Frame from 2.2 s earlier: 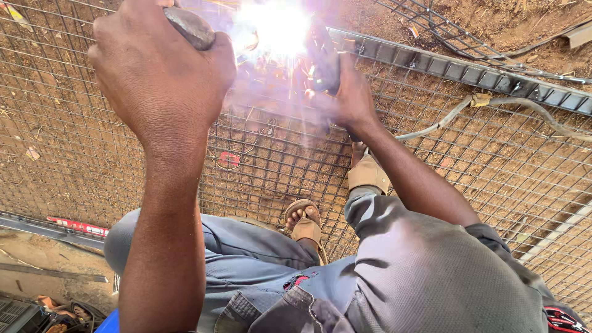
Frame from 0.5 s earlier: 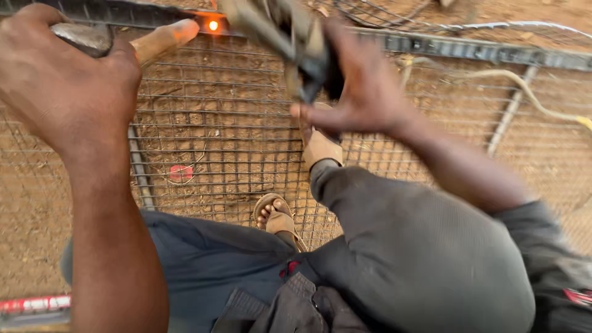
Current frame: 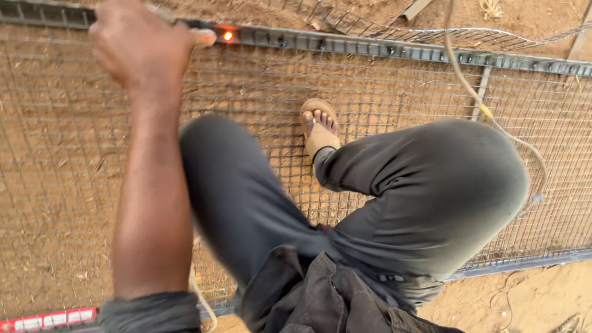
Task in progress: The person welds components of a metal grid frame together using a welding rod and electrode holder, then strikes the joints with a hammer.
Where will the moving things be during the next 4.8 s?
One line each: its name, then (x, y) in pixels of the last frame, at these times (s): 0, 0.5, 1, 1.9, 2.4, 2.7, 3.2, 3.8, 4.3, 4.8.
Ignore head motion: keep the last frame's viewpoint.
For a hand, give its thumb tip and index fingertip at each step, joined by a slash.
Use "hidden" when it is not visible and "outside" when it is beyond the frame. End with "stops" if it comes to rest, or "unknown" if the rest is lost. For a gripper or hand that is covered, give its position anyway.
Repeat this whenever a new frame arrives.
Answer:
wooden-handled hammer: (176, 26) (199, 25) (150, 61) (192, 39) (202, 53) (219, 34) (212, 19) (210, 19) (210, 20) (205, 20)
welding electrode holder with cable: (323, 26) (330, 43) (336, 58) (293, 60) (289, 53) (289, 49) (289, 53) stops
left hand: (178, 19)/(125, 8) (225, 30)/(185, 29) (132, 77)/(122, 71) (180, 43)/(144, 36) (194, 59)/(171, 47) (226, 32)/(190, 31) (225, 17)/(184, 16) (220, 20)/(182, 15) (218, 21)/(182, 18) (208, 24)/(176, 13)

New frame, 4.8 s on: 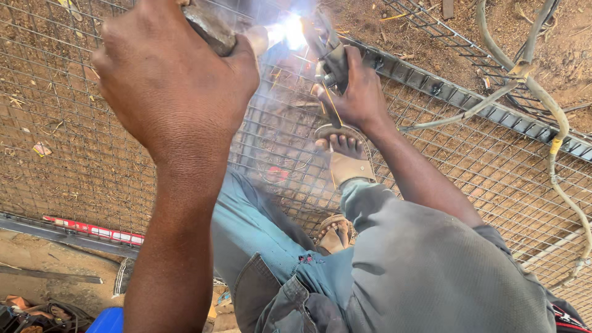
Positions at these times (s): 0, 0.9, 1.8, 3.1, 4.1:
wooden-handled hammer: (220, 35) (208, 115) (134, 45) stops
welding electrode holder with cable: (334, 61) (345, 88) (299, 72) (318, 40) (317, 26)
left hand: (225, 38)/(178, 23) (194, 129)/(178, 131) (122, 48)/(50, 42) (126, 42)/(78, 26) (133, 43)/(72, 18)
right hand: (317, 88)/(339, 52) (328, 106)/(343, 68) (281, 96)/(301, 54) (330, 70)/(310, 20) (324, 50)/(308, 9)

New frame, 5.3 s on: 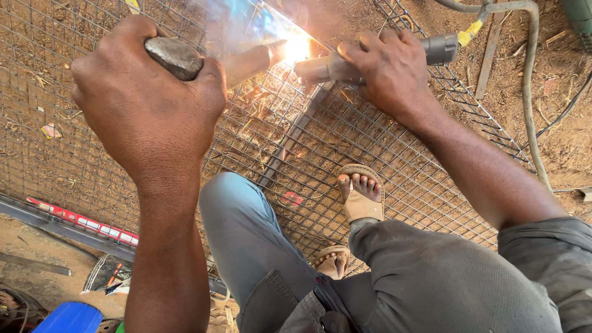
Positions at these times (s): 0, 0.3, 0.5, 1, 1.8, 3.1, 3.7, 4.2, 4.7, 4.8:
wooden-handled hammer: (205, 63) (205, 63) (201, 64) (199, 63) (226, 123) (194, 29) (223, 63) (247, 24) (231, 81) (244, 90)
welding electrode holder with cable: (352, 65) (352, 63) (350, 65) (355, 65) (415, 23) (368, 30) (372, 24) (355, 33) (384, 31) (381, 33)
left hand: (203, 64)/(154, 31) (203, 66)/(155, 30) (203, 66)/(162, 45) (198, 66)/(163, 46) (216, 140)/(197, 149) (162, 44)/(134, 37) (220, 62)/(166, 48) (239, 2)/(189, 21) (233, 80)/(204, 89) (239, 97)/(209, 100)
right hand: (361, 83)/(345, 49) (357, 84)/(345, 48) (349, 84)/(342, 47) (357, 80)/(347, 46) (398, 59)/(415, 4) (359, 58)/(374, 2) (365, 62)/outside (362, 73)/(366, 6) (374, 69)/outside (375, 72)/(387, 2)

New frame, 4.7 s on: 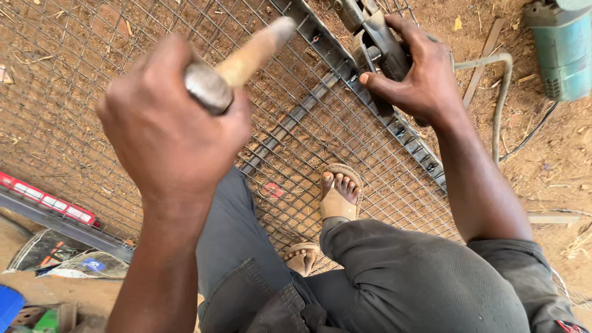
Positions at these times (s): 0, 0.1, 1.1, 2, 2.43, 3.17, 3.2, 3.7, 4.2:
wooden-handled hammer: (233, 72) (243, 83) (242, 81) (216, 129) (232, 113) (264, 100) (262, 91) (272, 33) (277, 29)
welding electrode holder with cable: (381, 48) (378, 50) (346, 61) (375, 78) (353, 65) (411, 62) (414, 59) hidden hidden
left hand: (234, 71)/(204, 75) (236, 89)/(207, 87) (236, 94)/(206, 89) (208, 145)/(185, 157) (229, 133)/(202, 138) (267, 120)/(250, 118) (265, 117)/(249, 114) (276, 68)/(253, 49) (303, 64)/(261, 30)
right hand: (366, 82)/(389, 15) (367, 85)/(388, 21) (337, 99)/(356, 40) (358, 112)/(390, 57) (342, 103)/(363, 49) (392, 79)/(424, 27) (397, 82)/(429, 31) unknown

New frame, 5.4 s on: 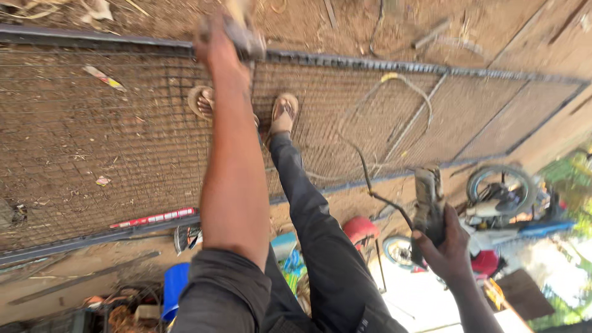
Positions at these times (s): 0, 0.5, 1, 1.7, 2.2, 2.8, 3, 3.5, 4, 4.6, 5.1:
wooden-handled hammer: (239, 26) (164, 59) (133, 101) (95, 46) (86, 5) (108, 26) (104, 33) (103, 28) (104, 34) (115, 46) (115, 47)
welding electrode holder with cable: (428, 213) (371, 187) (278, 48) (188, 130) (140, 121) (124, 53) (120, 52) (143, 77) (144, 68) (147, 62) (149, 63)
left hand: (219, 14)/(204, 16) (149, 55)/(128, 54) (133, 116)/(116, 114) (88, 65)/(70, 45) (76, 24)/outside (91, 42)/(97, 14) (91, 38)/(94, 13) (89, 35)/(87, 15) (90, 59)/(89, 36) (95, 73)/(100, 54) (99, 67)/(98, 44)
right hand: (415, 235)/(441, 207) (355, 206)/(378, 170) (261, 82)/(292, 34) (197, 133)/(174, 127) (134, 124)/(147, 116) (98, 56)/(135, 56) (97, 55)/(137, 55) (129, 71)/(158, 70) (126, 68)/(159, 67) (129, 62)/(159, 60) (133, 66)/(160, 64)

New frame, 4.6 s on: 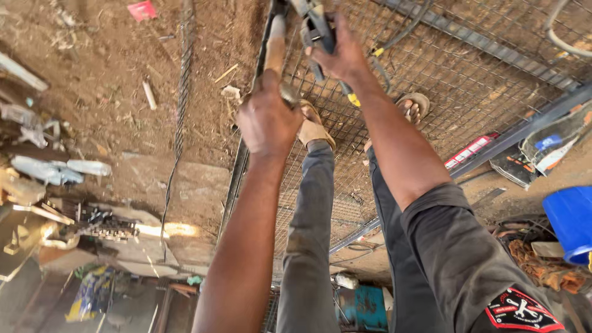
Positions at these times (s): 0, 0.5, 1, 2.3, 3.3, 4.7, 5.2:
wooden-handled hammer: (277, 60) (276, 61) (277, 61) (270, 54) (257, 81) (266, 78) (265, 84)
welding electrode holder with cable: (320, 32) (322, 32) (322, 30) (338, 53) (335, 57) (312, 48) (314, 51)
left hand: (292, 96)/(276, 81) (288, 90)/(267, 76) (284, 87)/(266, 71) (285, 84)/(261, 65) (272, 104)/(252, 102) (290, 103)/(264, 96) (285, 101)/(270, 103)
right hand: (311, 51)/(326, 17) (315, 51)/(329, 19) (314, 50)/(324, 19) (326, 56)/(343, 34) (327, 66)/(333, 47) (303, 68)/(319, 26) (301, 65)/(314, 26)

